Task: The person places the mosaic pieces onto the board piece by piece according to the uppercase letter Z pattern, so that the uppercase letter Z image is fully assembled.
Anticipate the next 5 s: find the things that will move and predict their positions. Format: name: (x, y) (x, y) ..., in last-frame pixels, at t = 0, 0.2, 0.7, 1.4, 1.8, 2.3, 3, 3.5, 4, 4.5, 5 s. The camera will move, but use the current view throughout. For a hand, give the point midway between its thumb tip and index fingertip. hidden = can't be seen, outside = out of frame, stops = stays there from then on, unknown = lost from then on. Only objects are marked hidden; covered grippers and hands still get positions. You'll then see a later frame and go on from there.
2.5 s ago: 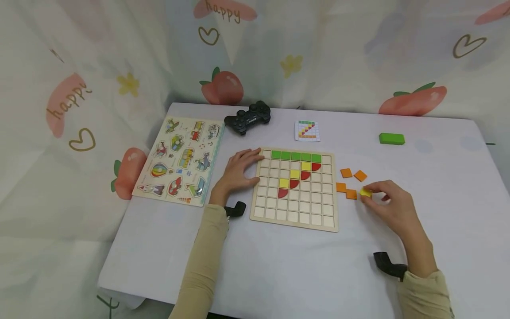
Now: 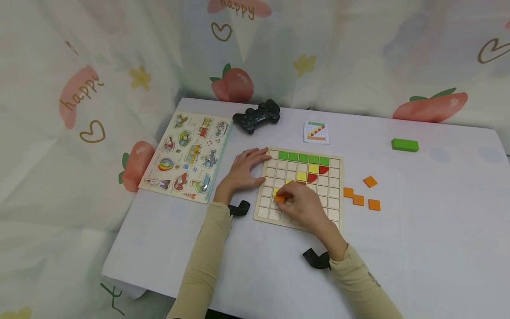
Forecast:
orange square tile: (370, 182) (370, 182) (370, 182) (370, 182) (336, 181) (288, 205) stops
orange square tile: (348, 192) (348, 192) (348, 192) (348, 192) (348, 192) (348, 192) (348, 190) (352, 191) (303, 205) (298, 206) (298, 207)
right hand: (287, 200) (282, 206) (283, 206) (375, 179) (343, 182) (295, 208) (347, 189) (355, 194) (312, 206) (306, 207) (307, 207)

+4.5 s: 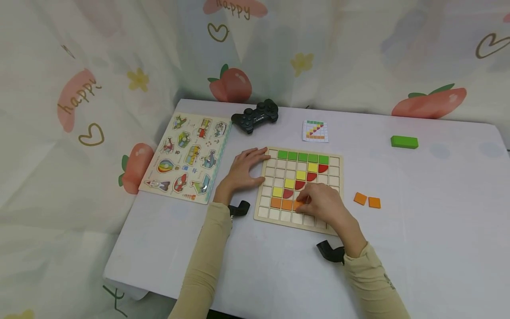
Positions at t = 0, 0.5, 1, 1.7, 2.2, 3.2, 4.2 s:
orange square tile: (360, 198) (360, 198) (360, 198) (360, 198) (310, 208) stops
right hand: (305, 206) (307, 206) (316, 196) (362, 200) (319, 209) (318, 210) (365, 205)

